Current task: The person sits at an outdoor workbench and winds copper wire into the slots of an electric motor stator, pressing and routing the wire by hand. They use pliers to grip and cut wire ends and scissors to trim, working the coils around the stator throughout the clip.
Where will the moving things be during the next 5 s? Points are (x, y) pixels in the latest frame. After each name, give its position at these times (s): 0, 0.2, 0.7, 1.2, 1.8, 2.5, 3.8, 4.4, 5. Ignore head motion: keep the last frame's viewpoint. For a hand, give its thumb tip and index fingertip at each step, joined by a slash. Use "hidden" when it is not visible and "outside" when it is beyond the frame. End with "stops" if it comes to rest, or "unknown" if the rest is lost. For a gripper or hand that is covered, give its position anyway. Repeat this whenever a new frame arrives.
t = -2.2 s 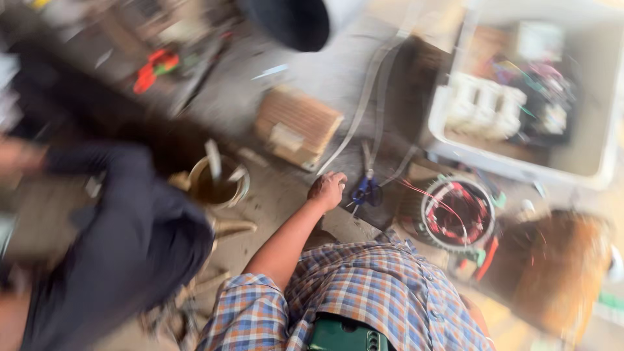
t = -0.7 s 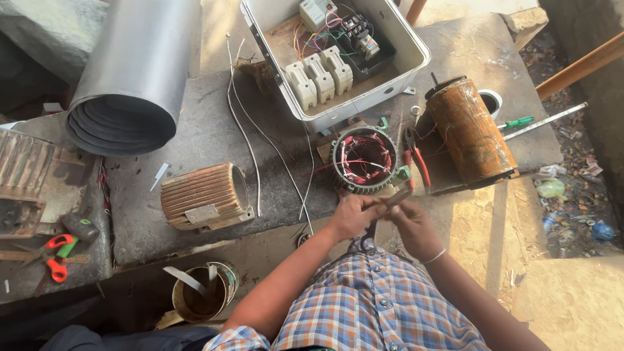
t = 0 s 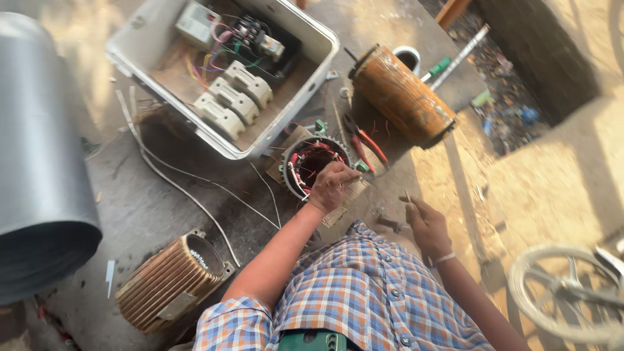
blue-handled scissors: (411, 207) (383, 190) (343, 140) (338, 145) (347, 127) (351, 129) (343, 116) (365, 146) (311, 126)
copper lead wire with white sleeve: (359, 177) (359, 178) (342, 181) (336, 178) (339, 173) (339, 171) (338, 159) (339, 163) (335, 157)
left hand: (355, 179)/(360, 175) (346, 178)/(355, 175) (333, 177)/(338, 174) (331, 176)/(334, 173) (334, 174)/(336, 170) (334, 168)/(337, 164) (330, 164)/(335, 160) (332, 161)/(333, 157) (329, 160)/(335, 154)
right hand: (404, 201)/(400, 193) (382, 195)/(384, 185) (341, 189)/(345, 178) (331, 185)/(339, 180) (339, 190)/(350, 180) (336, 178)/(344, 174) (341, 177)/(350, 167) (354, 177)/(355, 173) (333, 166)/(335, 150)

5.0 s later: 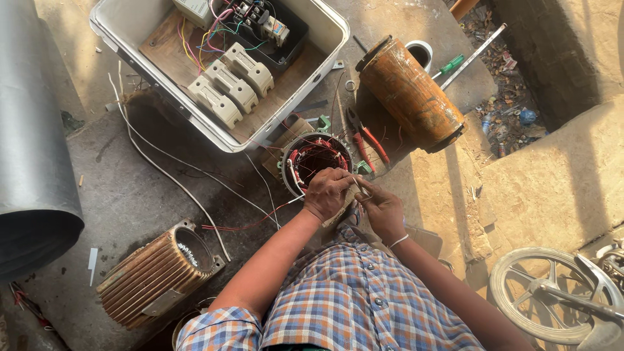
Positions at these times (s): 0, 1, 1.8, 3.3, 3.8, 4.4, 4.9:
blue-handled scissors: (365, 191) hidden (392, 177) (397, 155) (412, 188) (390, 189) (374, 189)
left hand: (348, 185)/(356, 179) (346, 182)/(352, 178) (336, 179)/(344, 175) (338, 181)/(344, 181) (339, 183)/(345, 179) (342, 180)/(339, 177) (341, 178)/(341, 174)
right hand: (354, 194)/(357, 175) (362, 188)/(366, 173) (353, 190)/(348, 173) (353, 199)/(356, 191) (367, 191)/(371, 179) (344, 178)/(353, 179) (364, 193)/(367, 186)

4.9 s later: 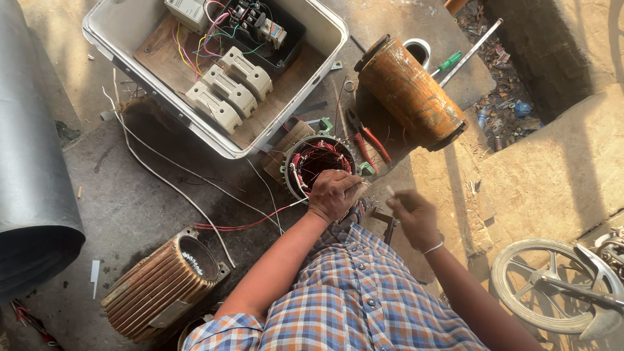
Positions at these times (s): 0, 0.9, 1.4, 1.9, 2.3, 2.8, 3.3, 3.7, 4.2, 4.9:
blue-handled scissors: (394, 195) (412, 193) (424, 191) (403, 169) (419, 167) (408, 190) (371, 224) (404, 206) (425, 170) (411, 202)
copper lead wire with white sleeve: (366, 182) (369, 184) (365, 185) (357, 182) (364, 182) (362, 181) (360, 179) (358, 189) (363, 195) (362, 190)
right hand: (384, 199)/(386, 192) (376, 189)/(377, 175) (377, 202)/(373, 183) (360, 191)/(353, 178) (370, 192)/(364, 185) (390, 191)/(392, 182) (359, 173)/(369, 173) (355, 193)/(361, 189) (374, 205)/(371, 197) (362, 197)/(362, 180)

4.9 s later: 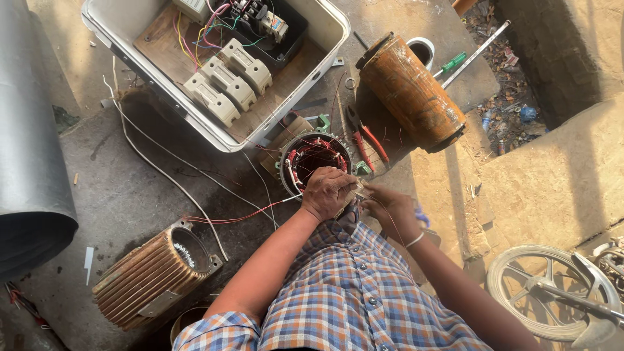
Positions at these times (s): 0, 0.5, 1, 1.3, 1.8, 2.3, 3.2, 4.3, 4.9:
blue-handled scissors: (411, 211) (397, 224) (383, 237) (364, 228) (366, 221) hidden hidden (409, 170) hidden
copper lead wire with white sleeve: (363, 196) (362, 185) (362, 188) (364, 192) (363, 188) (360, 184) (357, 181) (353, 172) (349, 172)
left hand: (355, 185)/(354, 181) (353, 183)/(354, 180) (352, 188)/(351, 183) (351, 190)/(352, 182) (351, 185)/(351, 181) (351, 183)/(352, 178) (348, 181)/(350, 178) (340, 180)/(343, 175) (338, 177)/(341, 172)
right hand: (363, 202)/(363, 185) (366, 194)/(366, 181) (366, 199)/(375, 189) (355, 184)/(362, 178) (364, 189)/(369, 186) (369, 192)/(372, 188) (368, 190)/(372, 176) (360, 183)/(356, 170) (361, 182)/(358, 168)

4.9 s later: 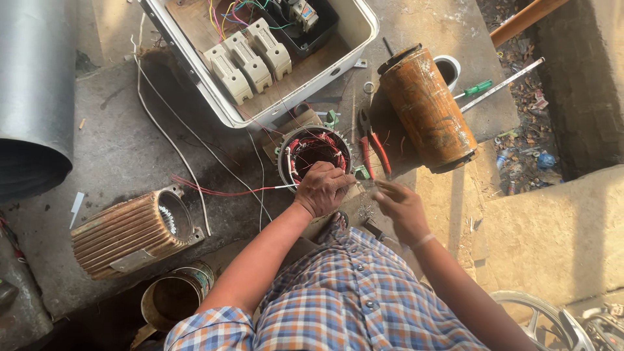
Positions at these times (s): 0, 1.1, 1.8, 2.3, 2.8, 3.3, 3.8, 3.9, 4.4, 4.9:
blue-handled scissors: hidden (386, 220) (403, 181) (397, 208) (393, 213) (349, 234) (376, 222) (383, 220) (395, 220) (403, 240)
copper lead wire with white sleeve: (361, 182) (347, 193) (347, 191) (349, 194) (347, 185) (352, 189) (345, 190) (348, 192) (333, 184) (333, 184)
red copper lead wire with white sleeve: (268, 188) (268, 188) (268, 188) (268, 188) (268, 188) (268, 188) (268, 188) (268, 188) (256, 186) (310, 193)
left hand: (348, 185)/(352, 181) (338, 191)/(343, 189) (338, 188)/(341, 187) (340, 187)/(342, 184) (339, 186)/(341, 182) (337, 189)/(340, 185) (337, 188)/(338, 184) (337, 188)/(337, 184) (314, 202)/(316, 197) (301, 190)/(310, 186)
right hand: (370, 194)/(370, 180) (343, 198)/(350, 194) (354, 208)/(352, 199) (349, 202)/(350, 185) (350, 195)/(352, 184) (344, 188)/(356, 183) (347, 195)/(358, 192) (340, 191)/(351, 185) (381, 217)/(390, 209) (357, 221)/(361, 211)

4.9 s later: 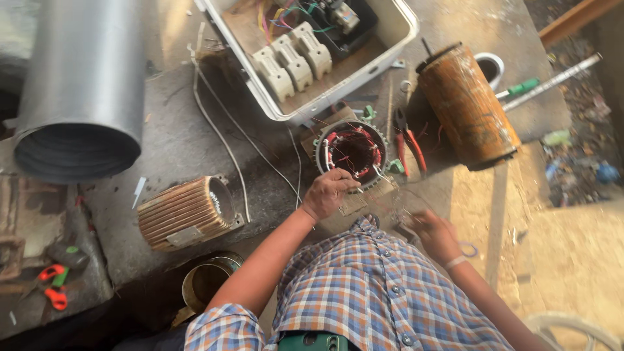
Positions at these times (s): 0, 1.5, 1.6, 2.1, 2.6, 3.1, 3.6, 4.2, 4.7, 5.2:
blue-handled scissors: (452, 244) (392, 218) (387, 213) (380, 235) (375, 228) (392, 215) (383, 240) (380, 238) (399, 214) (376, 243)
red copper lead wire with white sleeve: (359, 190) (333, 202) (331, 203) (335, 204) (336, 199) (338, 201) stops
left hand: (349, 188)/(359, 184) (333, 197)/(339, 200) (335, 197)/(339, 200) (335, 198)/(340, 199) stops
right hand: (403, 222)/(407, 212) (332, 221)/(338, 215) (336, 220)/(340, 213) (329, 216)/(341, 211) (332, 211)/(341, 203) (343, 224)/(343, 216) (332, 221)/(342, 214) (332, 224)/(337, 218) (344, 226)/(344, 220) (335, 218)/(343, 218)

